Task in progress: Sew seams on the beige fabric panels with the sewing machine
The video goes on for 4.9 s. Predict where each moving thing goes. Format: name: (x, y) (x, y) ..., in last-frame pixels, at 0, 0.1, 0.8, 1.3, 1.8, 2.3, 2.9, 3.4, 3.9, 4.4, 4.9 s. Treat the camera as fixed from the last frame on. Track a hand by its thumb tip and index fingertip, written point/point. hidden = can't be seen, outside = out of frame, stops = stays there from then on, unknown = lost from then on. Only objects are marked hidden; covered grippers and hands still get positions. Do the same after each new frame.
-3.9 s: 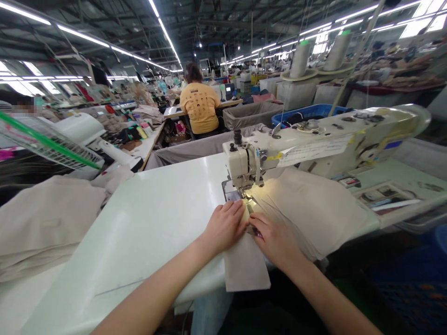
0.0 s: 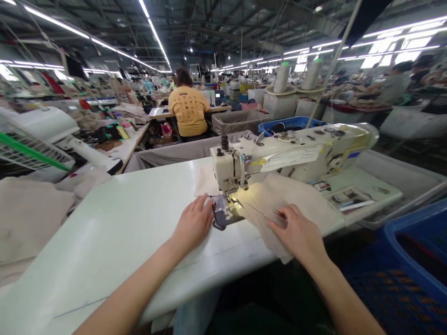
beige fabric panel: (283, 207) (281, 208) (261, 225) (220, 248) (214, 250) (213, 236) (211, 235) (206, 235) (204, 240) stops
metal thread snips: (280, 215) (281, 220) (265, 253) (248, 265) (249, 273) (258, 257) (254, 241) (250, 237) (248, 243) stops
left hand: (209, 213)/(212, 200) (212, 216)/(217, 205) (240, 239)/(248, 234) (189, 255)/(208, 245) (191, 249)/(204, 234) (193, 242)/(200, 251) (189, 230)/(188, 249) (183, 245)/(181, 260) (179, 257)/(183, 240) (177, 261)/(185, 251) (177, 260)/(184, 251)
right hand: (271, 219)/(276, 217) (274, 220)/(280, 223) (253, 245)/(254, 255) (240, 294)/(235, 257) (242, 303)/(232, 263) (242, 274)/(237, 244) (241, 240)/(238, 245) (236, 235)/(231, 233) (235, 244)/(232, 243) stops

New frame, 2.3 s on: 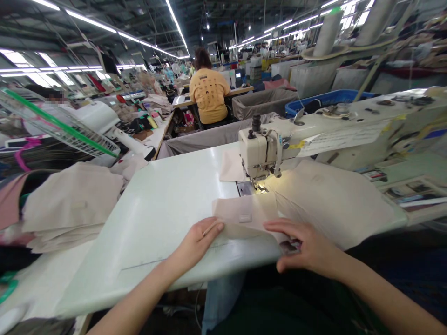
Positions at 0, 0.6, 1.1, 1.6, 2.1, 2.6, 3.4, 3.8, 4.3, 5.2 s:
beige fabric panel: (244, 221) (242, 220) (238, 221) (238, 226) (238, 229) (236, 229) (233, 227) stops
metal thread snips: (291, 246) (286, 229) (281, 225) (278, 230) (279, 230) (277, 227) (278, 227) (276, 224) stops
left hand: (223, 224)/(229, 233) (218, 212)/(217, 229) (213, 225)/(211, 238) (210, 235)/(212, 221) (208, 239)/(215, 230) (208, 238)/(214, 230) (207, 232)/(213, 230) (209, 230)/(212, 228) (209, 231)/(212, 229) (209, 236)/(211, 231)
right hand: (274, 260)/(266, 229) (271, 226)/(267, 231) (265, 221)/(259, 219) (263, 229)/(260, 228) (263, 231)/(261, 231) (261, 229)/(260, 228) (263, 224)/(260, 226) (262, 221)/(263, 230) (262, 221)/(259, 226) (263, 221)/(258, 222)

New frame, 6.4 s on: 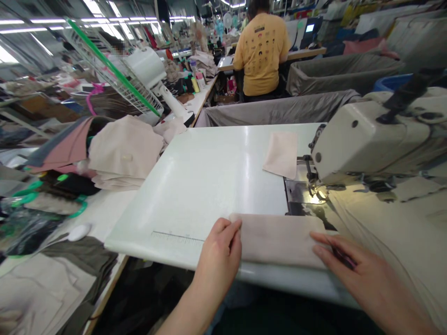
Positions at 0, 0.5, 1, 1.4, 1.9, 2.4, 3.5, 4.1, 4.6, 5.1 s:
beige fabric panel: (277, 239) (276, 224) (295, 193) (297, 190) (297, 190) (303, 184) (298, 168) (298, 167) (271, 193) (272, 204)
metal thread snips: (342, 257) (323, 252) (316, 248) (315, 244) (315, 241) (317, 240) (316, 221) (316, 220) (325, 232) (318, 238)
left hand: (236, 232)/(246, 223) (241, 210)/(245, 208) (297, 186)/(301, 175) (299, 183)/(307, 172) (299, 182)/(304, 173) (306, 202)/(308, 203) (301, 198)/(314, 196) (302, 197)/(314, 194) (311, 229)/(313, 218) (316, 241)/(326, 233)
right hand: (315, 246)/(310, 237) (314, 244)/(312, 236) (308, 241)/(311, 232) (309, 237)/(312, 229) (309, 235)/(312, 231) (316, 236)/(312, 226) (318, 222)/(310, 205) (318, 222)/(308, 204) (322, 231)/(315, 210) (326, 241)/(310, 217)

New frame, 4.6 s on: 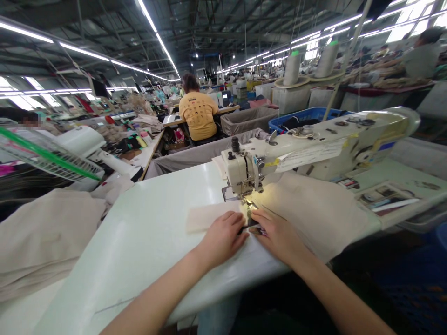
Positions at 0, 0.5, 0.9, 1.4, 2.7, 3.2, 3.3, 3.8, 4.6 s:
beige fabric panel: (215, 217) (218, 226) (217, 212) (212, 205) (212, 207) (210, 226) (219, 234) (227, 229) (218, 230)
metal thread snips: (258, 230) (257, 238) (249, 222) (252, 225) (252, 231) (257, 227) (257, 226) (265, 233) (259, 246)
left hand: (247, 232)/(248, 224) (250, 240)/(256, 230) (245, 222)/(249, 217) (240, 210)/(246, 207) (239, 211)/(245, 204) (238, 231)/(244, 224) (230, 225)/(240, 223) (207, 220)/(203, 221) (246, 230)/(249, 220)
right hand: (255, 230)/(248, 217) (261, 237)/(248, 224) (252, 222)/(245, 215) (250, 226)/(244, 218) (251, 229)/(245, 219) (257, 226)/(252, 218) (258, 224)/(252, 218) (266, 234)/(254, 231) (272, 245)/(251, 240)

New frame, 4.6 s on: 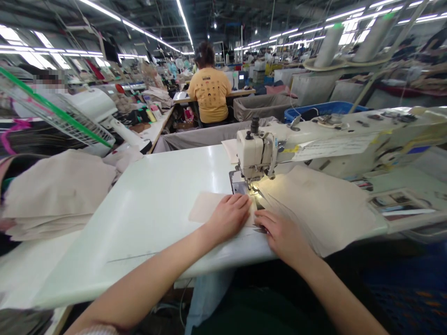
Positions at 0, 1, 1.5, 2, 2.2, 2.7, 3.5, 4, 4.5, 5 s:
beige fabric panel: (221, 208) (223, 201) (223, 200) (223, 198) (223, 191) (220, 181) (253, 227) (252, 224) (247, 206) (248, 204)
metal thread snips: (260, 229) (257, 214) (257, 212) (257, 215) (254, 208) (256, 206) (261, 222) (259, 221) (255, 203) (264, 215)
left hand: (248, 213)/(252, 204) (249, 202)/(253, 194) (249, 202)/(253, 195) (250, 216)/(253, 211) (249, 208)/(251, 207) (247, 192)/(249, 192) (250, 220)/(251, 219) (249, 218)/(252, 215) (246, 197)/(245, 198) (246, 202)/(249, 200)
right hand: (272, 229)/(252, 222) (269, 216)/(250, 209) (267, 212)/(251, 208) (267, 216)/(251, 207) (264, 209)/(249, 202) (264, 207)/(250, 199) (267, 223)/(254, 214) (267, 223)/(254, 217) (260, 204)/(251, 202) (268, 218)/(260, 213)

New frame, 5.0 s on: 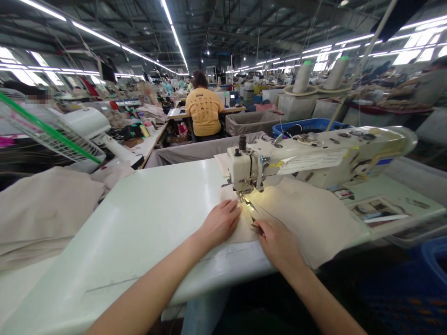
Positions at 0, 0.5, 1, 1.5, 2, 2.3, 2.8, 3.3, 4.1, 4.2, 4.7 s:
beige fabric panel: (241, 218) (240, 217) (226, 217) (225, 221) (239, 241) (239, 241) (241, 252) (237, 248) (243, 249) (242, 260) (237, 234)
metal thread snips: (257, 229) (258, 228) (258, 230) (258, 228) (260, 224) (264, 226) (261, 245) (258, 240) (264, 239) stops
left hand: (239, 216)/(242, 213) (240, 220)/(241, 212) (238, 261)/(241, 243) (227, 235)/(228, 239) (235, 271)/(239, 264) (235, 271)/(240, 265) (243, 244)/(246, 244) (235, 246)/(241, 247) (238, 249)/(244, 247) (239, 245)/(241, 247) (240, 246)/(231, 245)
right hand: (261, 231)/(253, 227) (260, 230)/(253, 226) (261, 232)/(254, 227) (252, 223)/(249, 233) (245, 233)/(252, 244) (246, 235)/(255, 243) (243, 243)/(243, 252) (238, 247)/(244, 247) (248, 254)/(253, 254) (245, 253)/(250, 258) (241, 243)/(241, 246)

